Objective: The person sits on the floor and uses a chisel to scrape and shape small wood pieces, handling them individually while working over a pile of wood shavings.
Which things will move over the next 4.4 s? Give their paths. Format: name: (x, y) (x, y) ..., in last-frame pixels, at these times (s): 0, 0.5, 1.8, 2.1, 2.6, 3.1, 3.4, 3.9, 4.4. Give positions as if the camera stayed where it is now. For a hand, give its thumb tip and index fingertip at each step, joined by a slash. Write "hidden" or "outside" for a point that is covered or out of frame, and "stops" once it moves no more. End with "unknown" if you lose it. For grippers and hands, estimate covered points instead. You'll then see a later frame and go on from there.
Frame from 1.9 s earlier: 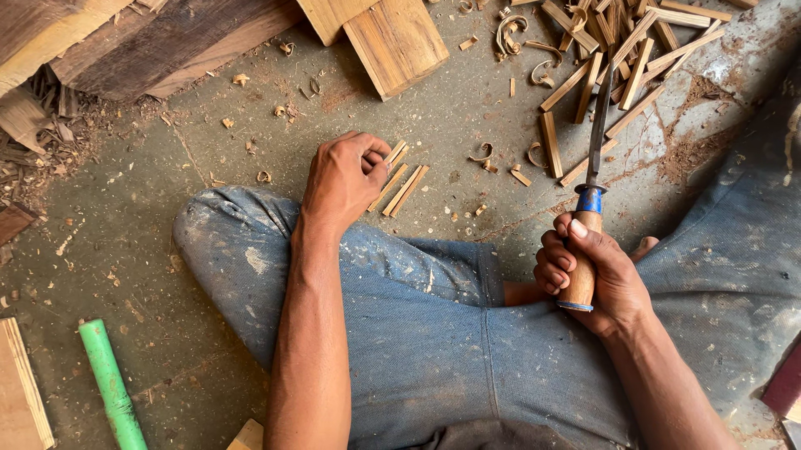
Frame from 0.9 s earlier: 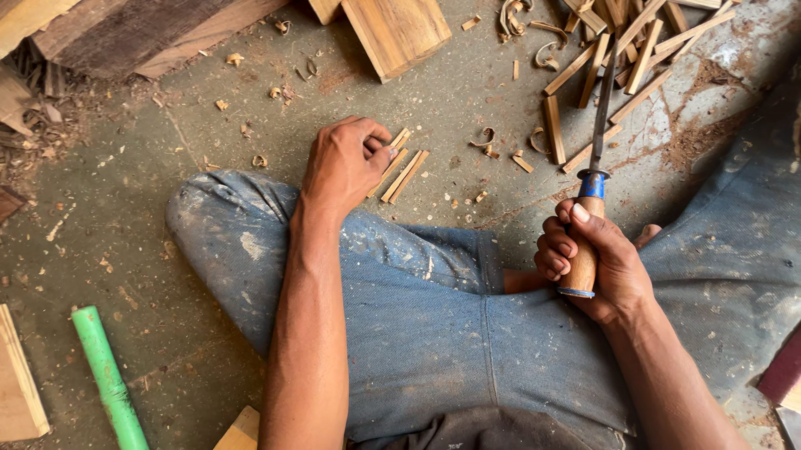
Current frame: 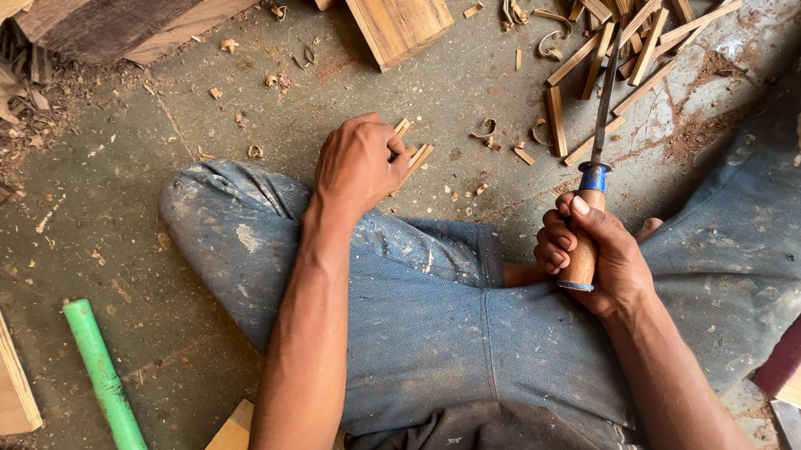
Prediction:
wide chisel with wooden handle: (595, 164) (595, 164) (594, 164) (595, 163) (644, 164) (665, 167) (659, 167) (641, 167) (642, 166)
bunch of thin wood strips: (416, 161) (416, 161) (416, 161) (414, 157) (441, 163) (459, 170) (453, 170) (443, 170) (442, 168)
thin wood strip: (405, 155) (398, 131) (391, 138) hidden hidden hidden hidden hidden hidden
left hand: (399, 156)/(395, 157) (385, 119)/(376, 79) (392, 157)/(382, 134) (411, 178)/(395, 145) (413, 183)/(394, 147) (421, 184)/(419, 162) (433, 185)/(429, 175) (395, 204)/(388, 189) (419, 203)/(399, 148)
right hand: (581, 203)/(566, 211) (581, 200)/(566, 209) (579, 200)/(565, 210) (583, 201)/(568, 210) (632, 220)/(604, 222) (645, 221)/(616, 222) (638, 219)/(612, 220) (624, 215)/(599, 218) (625, 212)/(601, 215)

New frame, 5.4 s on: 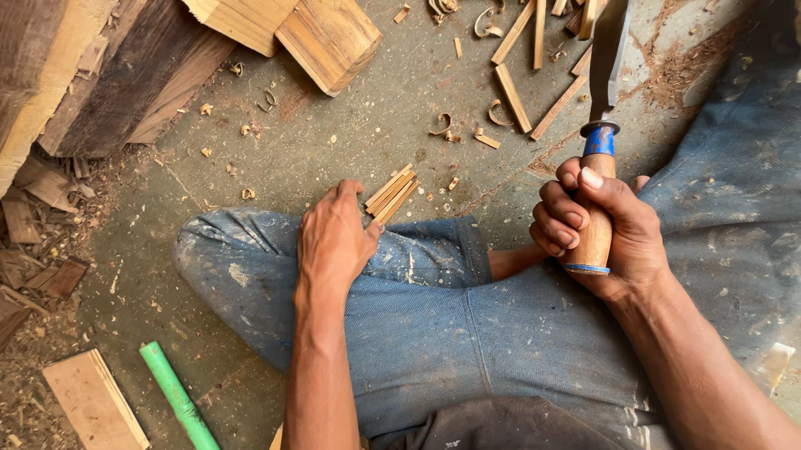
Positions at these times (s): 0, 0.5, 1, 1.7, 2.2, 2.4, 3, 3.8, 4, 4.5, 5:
wide chisel with wooden handle: (601, 126) (602, 126) (598, 127) (658, 117) (698, 121) (677, 116) (640, 122) (590, 129) stops
thin wood strip: (514, 98) (514, 98) (514, 98) (514, 98) (512, 75) (529, 17) (469, 105) (397, 170) (406, 159) (423, 160) (301, 33)
thin wood strip: hidden hidden hidden hidden hidden (518, 25) (487, 112) (472, 108) stops
left hand: (374, 226)/(352, 182) (369, 182)/(347, 186) (403, 208)/(370, 165) (453, 152)/(427, 134) (509, 80)/(490, 79) (522, 49)/(501, 38) (468, 123)/(464, 103) (417, 174)/(414, 156) (403, 165)/(397, 147) (388, 166)/(388, 149) (324, 71)/(320, 65)
right hand: (592, 174)/(573, 184) (594, 172)/(573, 183) (588, 173)/(571, 183) (647, 205)/(619, 198) (666, 204)/(641, 198) (647, 198)/(624, 195) (612, 196)/(599, 199) (571, 197)/(567, 198) stops

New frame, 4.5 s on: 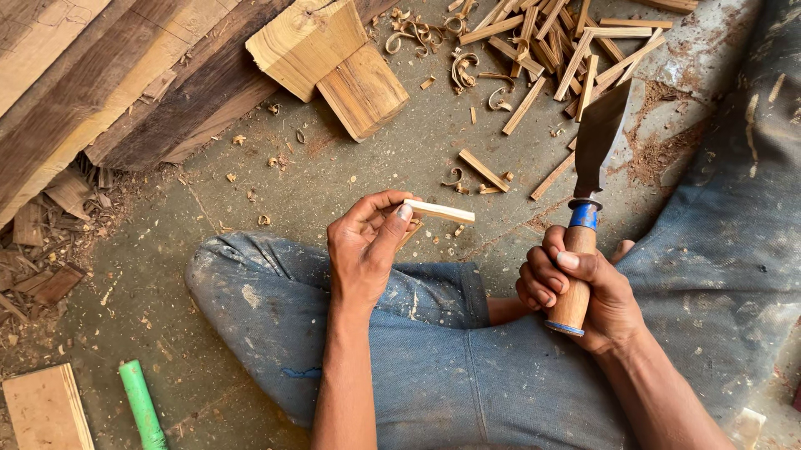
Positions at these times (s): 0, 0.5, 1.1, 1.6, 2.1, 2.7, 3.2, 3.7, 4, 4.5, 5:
wide chisel with wooden handle: (584, 201) (581, 201) (506, 222) (446, 212) (434, 211) (434, 208) (433, 206) (420, 213) (417, 153) (450, 211) (437, 202)
thin wood strip: (439, 211) (341, 91) (352, 93) (364, 92) (368, 90) (367, 91) (343, 87) stops
left hand: (405, 212)/(406, 197) (354, 124)/(351, 119) (356, 110)/(347, 115) (374, 106)/(365, 104) (378, 104)/(368, 105) (376, 110)/(367, 109) (420, 211)/(391, 171) (425, 227)/(388, 172) (427, 163)/(386, 113) (464, 240)/(422, 187) (453, 232)/(411, 180)
right hand: (567, 258)/(563, 260) (564, 258)/(559, 260) (500, 282)/(500, 277) (454, 237)/(451, 254) (440, 233)/(442, 254) (439, 230)/(445, 255) (438, 221)/(448, 259) (430, 223)/(431, 242) (442, 168)/(452, 211) (469, 230)/(473, 269) (451, 213)/(466, 257)

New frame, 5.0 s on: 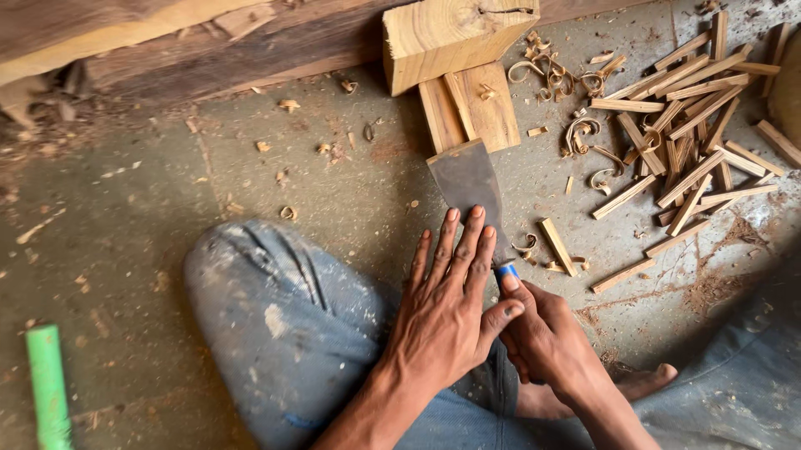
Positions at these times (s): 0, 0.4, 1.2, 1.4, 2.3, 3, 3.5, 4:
wide chisel with wooden handle: (501, 259) (503, 264) (495, 240) (497, 243) (494, 241) (482, 229) (487, 200) (514, 304)
thin wood strip: (461, 106) (461, 106) (461, 106) (461, 106) (461, 106) (461, 106) (453, 167) (446, 221)
left hand: (520, 306)/(485, 228) (521, 307)/(484, 227) (516, 273)/(483, 203) (523, 281)/(481, 207) (519, 270)/(484, 200) (500, 241)/(475, 178) (512, 221)/(481, 158) (458, 229)/(445, 197)
right hand: (508, 274)/(504, 320) (505, 279)/(502, 322) (503, 249)/(500, 301) (507, 254)/(509, 305) (509, 246)/(502, 291) (492, 231)/(484, 278) (494, 214)/(487, 256) (521, 313)/(512, 361)

